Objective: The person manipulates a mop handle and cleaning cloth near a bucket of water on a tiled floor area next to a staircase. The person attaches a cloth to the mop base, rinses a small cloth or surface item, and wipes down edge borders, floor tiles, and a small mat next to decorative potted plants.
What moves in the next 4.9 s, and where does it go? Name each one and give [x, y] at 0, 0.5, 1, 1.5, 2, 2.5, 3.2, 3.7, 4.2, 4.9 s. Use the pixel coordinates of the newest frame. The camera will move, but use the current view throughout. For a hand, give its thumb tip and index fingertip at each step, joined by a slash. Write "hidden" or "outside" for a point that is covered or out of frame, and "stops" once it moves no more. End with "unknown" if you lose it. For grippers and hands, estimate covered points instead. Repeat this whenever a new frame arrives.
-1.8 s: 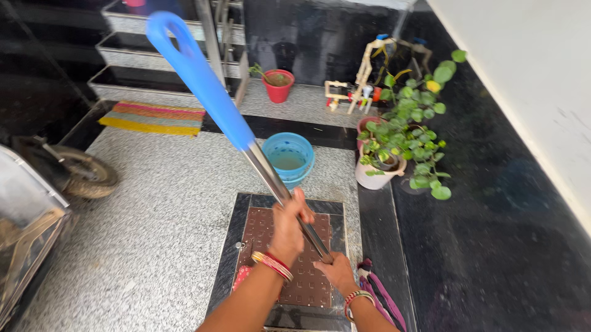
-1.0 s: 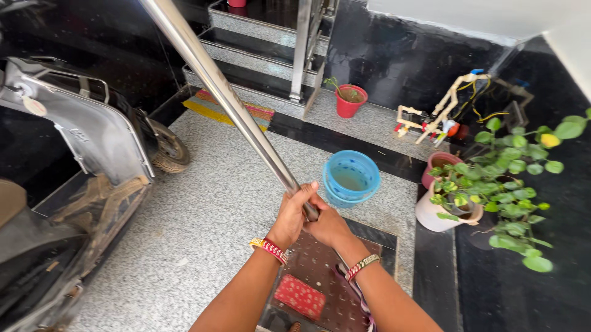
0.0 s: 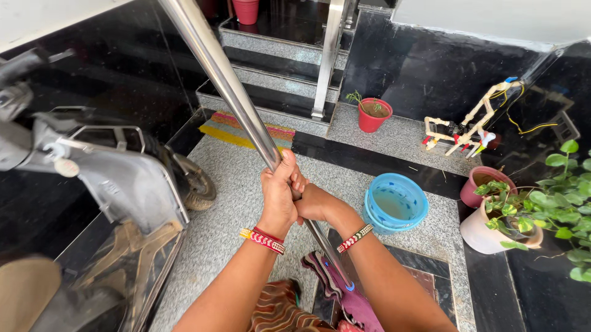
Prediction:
steel mop with blue grip and purple cloth: [275, 162] [304, 110] [311, 90] [320, 84] [339, 70] [349, 61] [360, 70] [352, 86] [342, 95] [348, 96]
left hand: [286, 150]/[288, 175] [315, 100]/[314, 116] [319, 72]/[321, 84] [324, 65]/[322, 77] [343, 51]/[340, 61] [355, 37]/[351, 53] [364, 43]/[355, 57] [357, 88]/[354, 95] [352, 98]/[345, 105] [358, 92]/[358, 101]
right hand: [288, 211]/[298, 211] [307, 159]/[312, 155] [318, 153]/[325, 150] [325, 133]/[329, 134] [348, 114]/[352, 113] [354, 111]/[358, 109] [357, 118]/[365, 118] [357, 153]/[361, 158] [356, 171]/[360, 176] [361, 188]/[359, 196]

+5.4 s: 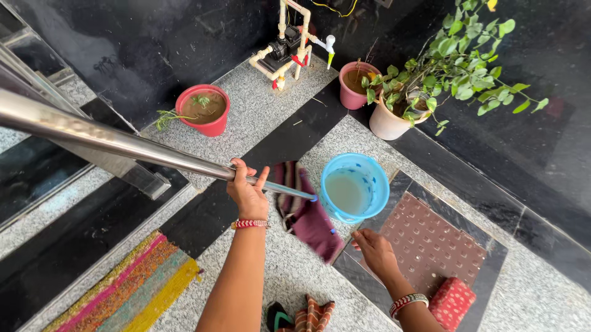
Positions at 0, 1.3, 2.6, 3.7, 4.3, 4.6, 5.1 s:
steel mop with blue grip and purple cloth: [229, 173] [253, 199] [256, 229] [260, 225] [247, 216] [233, 190] [302, 160]
left hand: [236, 158]/[243, 161] [267, 187]/[270, 196] [263, 213]/[266, 221] [266, 209]/[270, 217] [268, 205]/[265, 206] [257, 181]/[253, 178] [295, 195]/[295, 173]
right hand: [355, 234]/[355, 239] [350, 204]/[347, 203] [368, 211]/[366, 213] [357, 199]/[349, 199] [328, 209]/[321, 206] [333, 208]/[327, 206] [293, 182]/[291, 169]

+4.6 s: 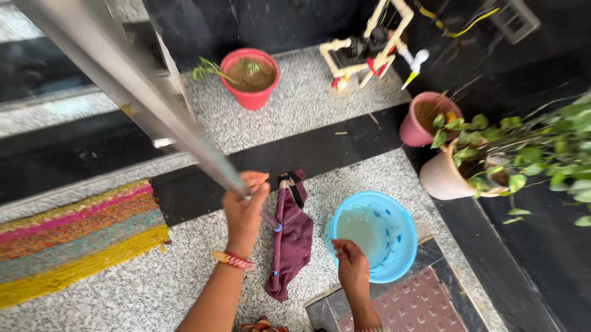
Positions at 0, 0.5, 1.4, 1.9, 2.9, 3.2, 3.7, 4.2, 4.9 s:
steel mop with blue grip and purple cloth: [233, 183] [333, 184] outside outside hidden hidden hidden hidden outside
left hand: [267, 185]/[263, 178] [304, 219]/[317, 191] [317, 285]/[307, 259] outside/[352, 311] outside outside outside outside outside
right hand: [341, 250]/[334, 243] [309, 208]/[315, 190] [467, 322]/outside outside unknown

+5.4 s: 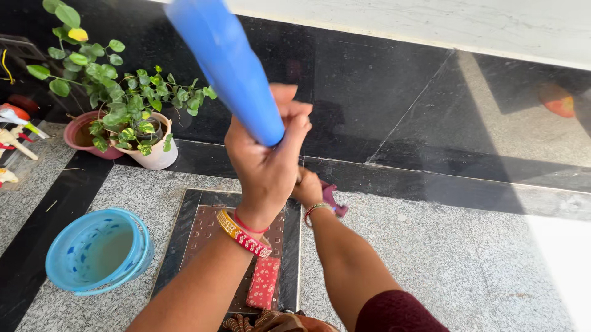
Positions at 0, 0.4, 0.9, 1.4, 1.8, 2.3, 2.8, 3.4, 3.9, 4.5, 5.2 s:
steel mop with blue grip and purple cloth: [282, 159] [280, 188] [302, 195] [281, 213] [240, 216] [207, 216] [116, 247] [193, 206] [121, 218] [66, 159] [69, 140]
left hand: [303, 110]/[287, 87] [277, 149]/[269, 166] [307, 204]/[301, 206] [309, 233]/[284, 241] [260, 248]/[232, 258] [201, 239]/[190, 247] [74, 263]/[52, 286] [188, 226]/[177, 234] [90, 222]/[79, 240] outside outside
right hand: [283, 181]/[289, 173] [282, 194]/[280, 185] [298, 196]/[304, 185] [275, 216]/[281, 200] [252, 227]/[253, 209] [217, 202]/[219, 203] [155, 243]/[152, 231] [197, 205]/[203, 199] [133, 216]/[128, 211] [93, 168]/[98, 162] [99, 154]/[104, 147]

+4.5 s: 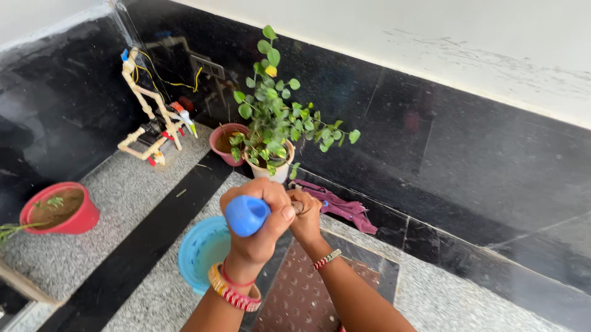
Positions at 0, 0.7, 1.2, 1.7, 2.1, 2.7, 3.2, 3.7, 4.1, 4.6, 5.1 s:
steel mop with blue grip and purple cloth: [295, 207] [278, 177] [342, 203] [471, 254] outside [531, 320] [370, 239] [260, 202] [250, 198] [216, 200] [213, 232]
left hand: [289, 207]/[274, 217] [266, 170]/[256, 179] [360, 211]/[348, 214] [569, 304]/[549, 294] outside outside [362, 250]/[345, 250] [232, 214]/[217, 218] [225, 204]/[214, 211] [166, 161]/[156, 180] [187, 235]/[173, 251]
right hand: [281, 204]/[285, 199] [273, 185]/[277, 178] [328, 201]/[333, 198] [451, 246]/[444, 239] [550, 321]/[551, 317] [498, 302]/[501, 297] [361, 225]/[365, 226] [264, 192]/[268, 192] [252, 195]/[261, 193] [222, 202]/[226, 191] [206, 227]/[215, 218]

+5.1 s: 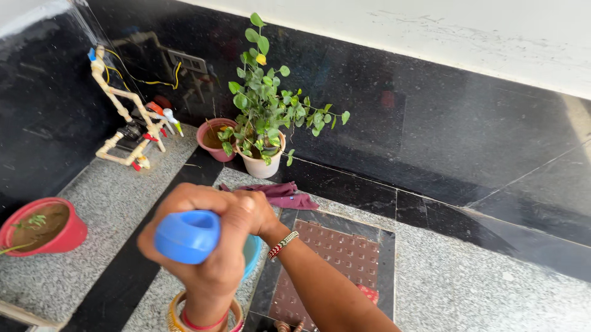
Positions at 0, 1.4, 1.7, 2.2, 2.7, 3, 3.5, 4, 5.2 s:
steel mop with blue grip and purple cloth: [240, 210] [535, 279] [505, 269] [399, 275] [286, 322] outside outside outside outside
left hand: [244, 197]/[233, 212] [577, 300]/[562, 296] [557, 288]/[544, 287] [446, 312]/[431, 319] outside outside unknown
right hand: [223, 214]/[229, 205] [496, 269]/[510, 270] [461, 257]/[472, 253] [362, 248]/[370, 243] [265, 280]/[275, 271] [255, 323]/[250, 326] outside outside outside

